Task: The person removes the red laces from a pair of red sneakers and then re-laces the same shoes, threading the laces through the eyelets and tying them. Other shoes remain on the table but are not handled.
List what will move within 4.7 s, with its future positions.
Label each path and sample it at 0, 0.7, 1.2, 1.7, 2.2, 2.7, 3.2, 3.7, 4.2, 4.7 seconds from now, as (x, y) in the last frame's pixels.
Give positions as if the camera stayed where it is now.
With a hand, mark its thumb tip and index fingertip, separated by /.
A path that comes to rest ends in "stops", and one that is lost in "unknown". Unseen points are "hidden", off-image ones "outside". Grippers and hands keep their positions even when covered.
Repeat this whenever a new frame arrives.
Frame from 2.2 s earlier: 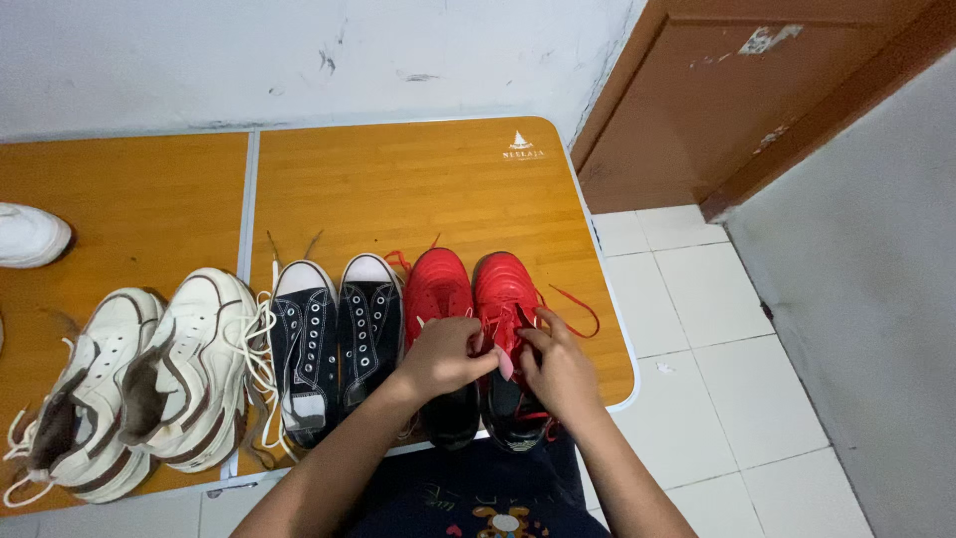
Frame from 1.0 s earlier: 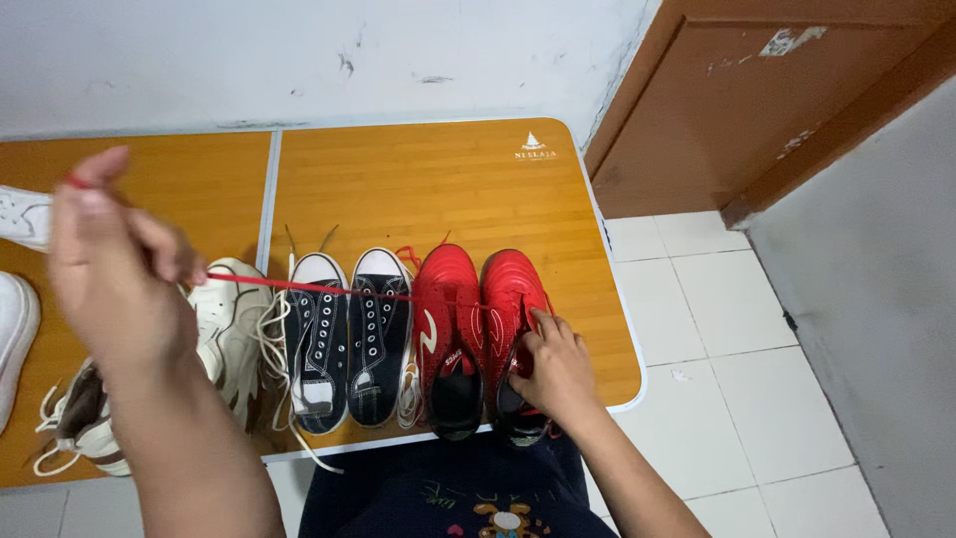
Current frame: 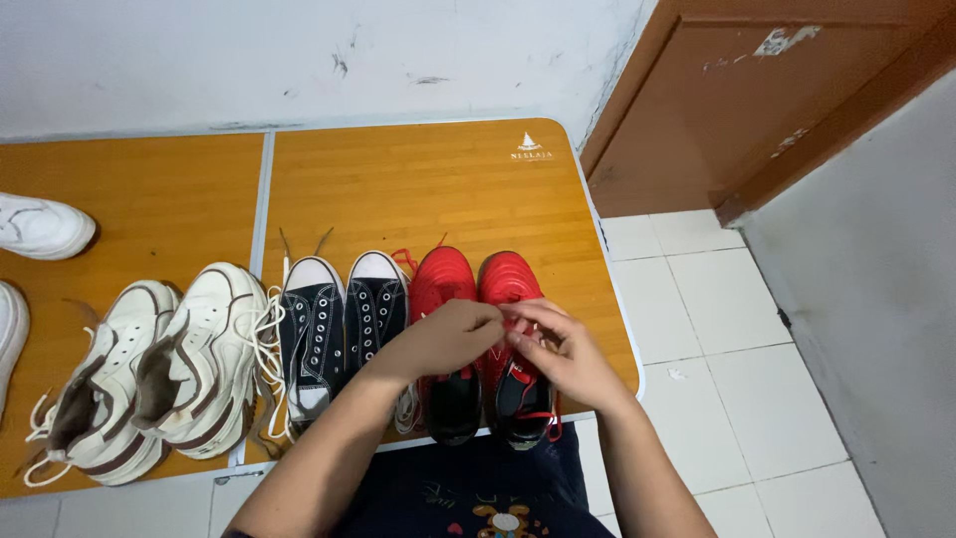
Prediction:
red shoelace: (511, 323) (530, 323) (519, 321) (517, 322) (516, 325) (525, 349) (508, 309) (512, 318) (508, 316) (498, 305)
left hand: (505, 324)/(508, 330) (527, 329)/(529, 330) (507, 343)/(504, 332) (507, 365)/(504, 351) (506, 369)/(506, 356) (527, 353)/(515, 351) (494, 289)/(489, 298) (504, 325)/(504, 302) (499, 324)/(501, 314) (486, 296)/(492, 289)
right hand: (516, 340)/(507, 315) (516, 369)/(523, 359) (528, 379)/(537, 369) (545, 354)/(551, 349) (527, 317)/(537, 309) (518, 322)/(524, 319) (522, 323)/(528, 335) (520, 334)/(523, 330) (521, 332)/(529, 325) (524, 329)/(527, 322)

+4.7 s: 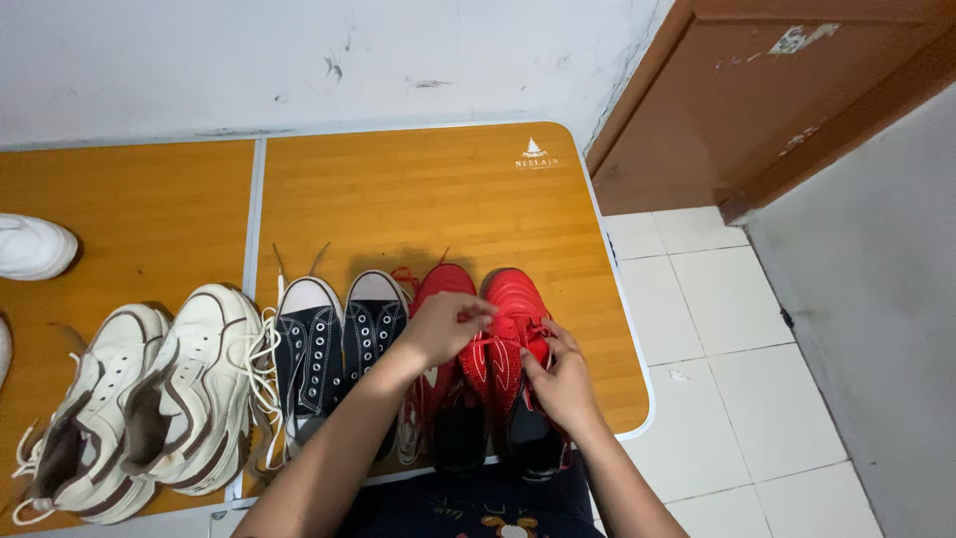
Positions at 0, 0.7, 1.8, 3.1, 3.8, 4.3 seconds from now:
red shoelace: (499, 329) (506, 335) (497, 329) (524, 334) (526, 346) (506, 326)
left hand: (487, 319)/(492, 311) (491, 336)/(489, 333) (460, 302)/(456, 302) (516, 358)/(507, 334) (519, 349)/(520, 333) (470, 291)/(483, 293)
right hand: (525, 354)/(529, 345) (522, 354)/(532, 339) (522, 358)/(533, 346) (557, 346)/(552, 356) (531, 362)/(534, 343) (532, 357)/(546, 331)

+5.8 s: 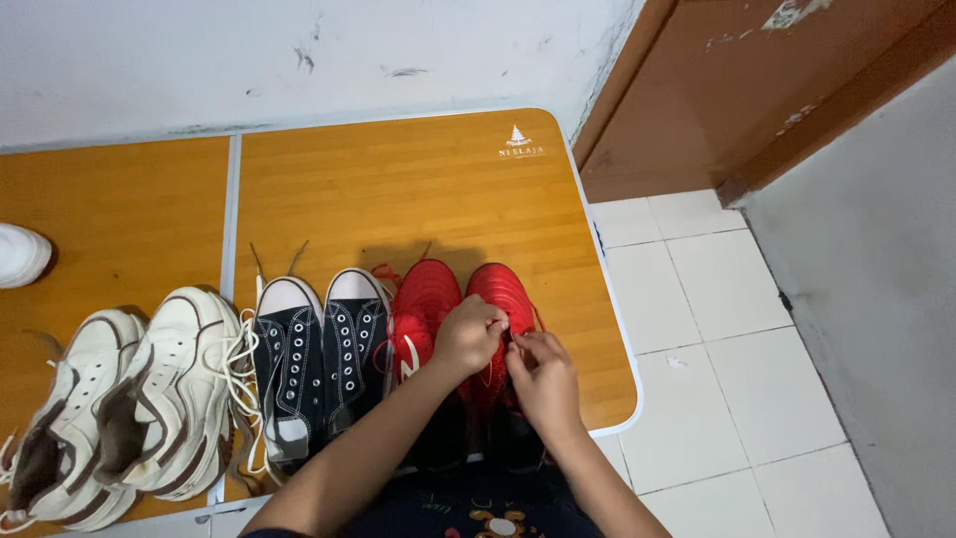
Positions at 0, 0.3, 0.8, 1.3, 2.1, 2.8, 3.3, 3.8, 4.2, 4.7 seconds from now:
left hand: (503, 323)/(503, 324) (505, 322)/(504, 322) (495, 310)/(493, 309) (506, 319)/(504, 317) (507, 319)/(505, 317) (509, 332)/(505, 327) (491, 327)/(490, 328) (496, 327)/(495, 328) (497, 349)/(498, 345) (504, 347)/(509, 341)
right hand: (513, 349)/(517, 339) (530, 339)/(525, 329) (535, 335)/(528, 326) (535, 334)/(525, 325) (538, 335)/(522, 325) (531, 338)/(526, 323) (509, 417)/(513, 377) (515, 402)/(517, 392) (500, 408)/(497, 392) (546, 385)/(537, 383)

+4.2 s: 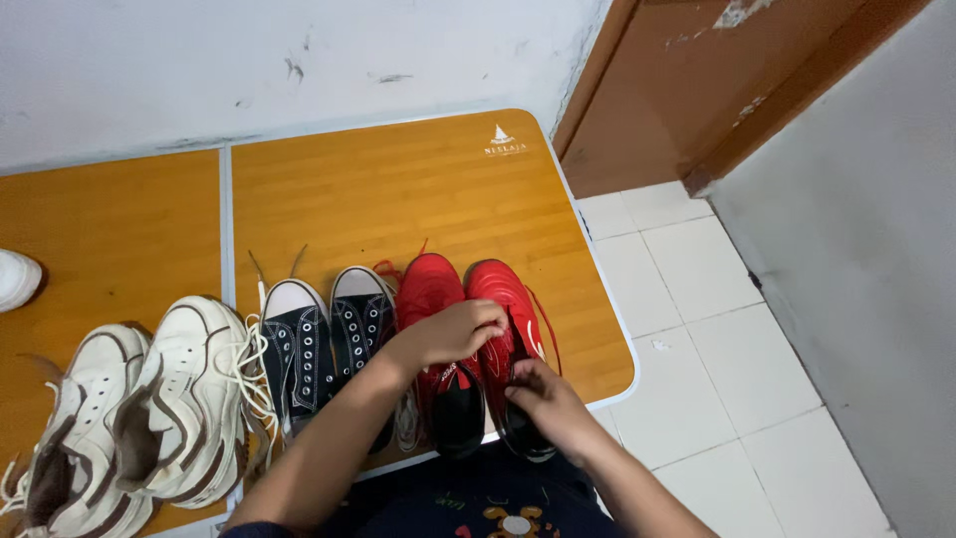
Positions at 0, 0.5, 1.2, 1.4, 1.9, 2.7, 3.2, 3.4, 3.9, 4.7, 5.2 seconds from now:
red sneaker: (509, 357) (518, 341) (518, 341) (517, 342) (524, 341) (513, 345) stops
right hand: (508, 386)/(503, 373) (549, 364)/(540, 364) (556, 359)/(547, 364) (541, 366)/(525, 359) (531, 382)/(529, 359) (536, 359)/(543, 347) (538, 361)/(544, 350) (535, 361)/(542, 357) (533, 359)/(538, 351) (530, 362)/(535, 354) (527, 365)/(530, 355)

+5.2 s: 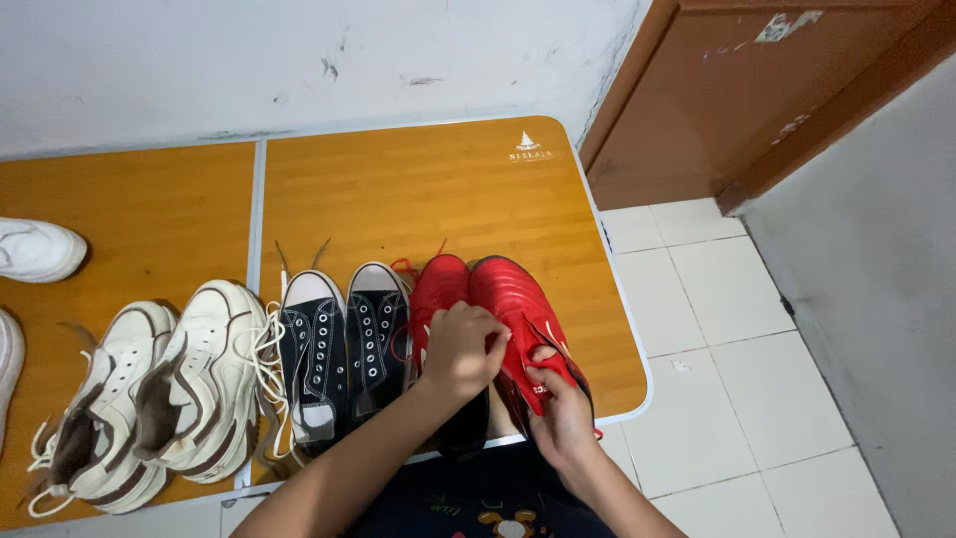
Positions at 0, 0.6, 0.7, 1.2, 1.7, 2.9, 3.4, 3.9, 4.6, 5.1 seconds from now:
red shoelace: (514, 329) (519, 326) (520, 328) (523, 322) (523, 322) (522, 324) (527, 332) stops
left hand: (507, 338)/(504, 336) (511, 333)/(509, 331) (513, 331)/(510, 332) (512, 321)/(513, 330) (516, 323)/(515, 327) (516, 322)/(516, 327) (512, 319)/(507, 321) (514, 325)/(512, 325) (517, 325)/(510, 331) (522, 329)/(514, 333)
right hand: (537, 372)/(541, 361) (532, 366)/(534, 339) (528, 366)/(530, 336) (542, 362)/(542, 326) (550, 357)/(540, 339) (541, 352)/(536, 348) (543, 358)/(547, 357) (540, 365)/(540, 363) (536, 331)/(528, 329) (542, 329)/(539, 331)

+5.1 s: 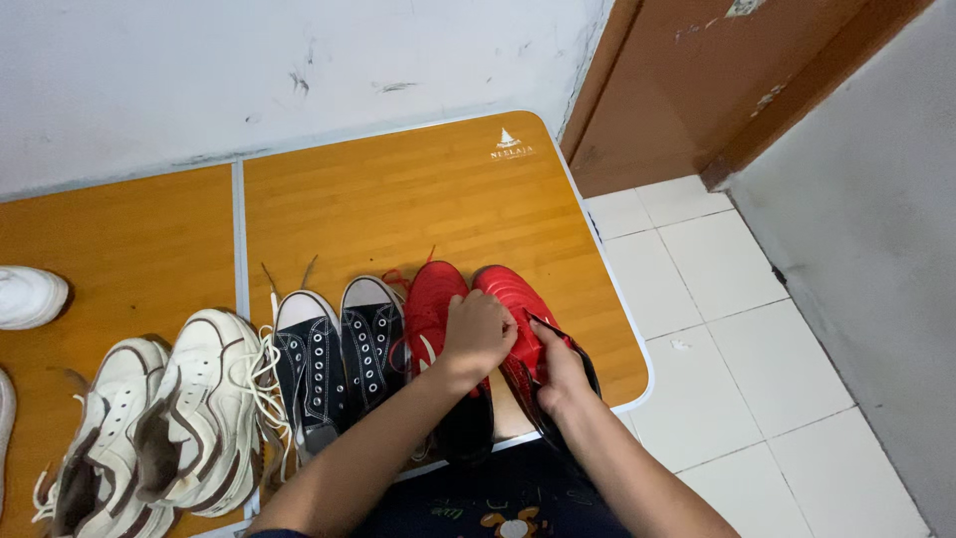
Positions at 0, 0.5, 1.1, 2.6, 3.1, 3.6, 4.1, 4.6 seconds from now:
red shoelace: (520, 329) (520, 324) (520, 321) (520, 317) (526, 301) (497, 237) (552, 285) (530, 302)
left hand: (514, 326)/(507, 330) (513, 329)/(508, 333) (515, 326)/(510, 328) (524, 303)/(521, 305) (528, 282)/(525, 278) (473, 171)/(477, 169) (550, 226)/(564, 237) (521, 307)/(524, 298)
right hand: (534, 324)/(532, 326) (535, 324)/(530, 324) (533, 325)/(524, 323) (576, 348)/(578, 343) (543, 368)/(521, 336) (540, 370)/(528, 346) (543, 322)/(546, 307) (541, 290)/(534, 280)

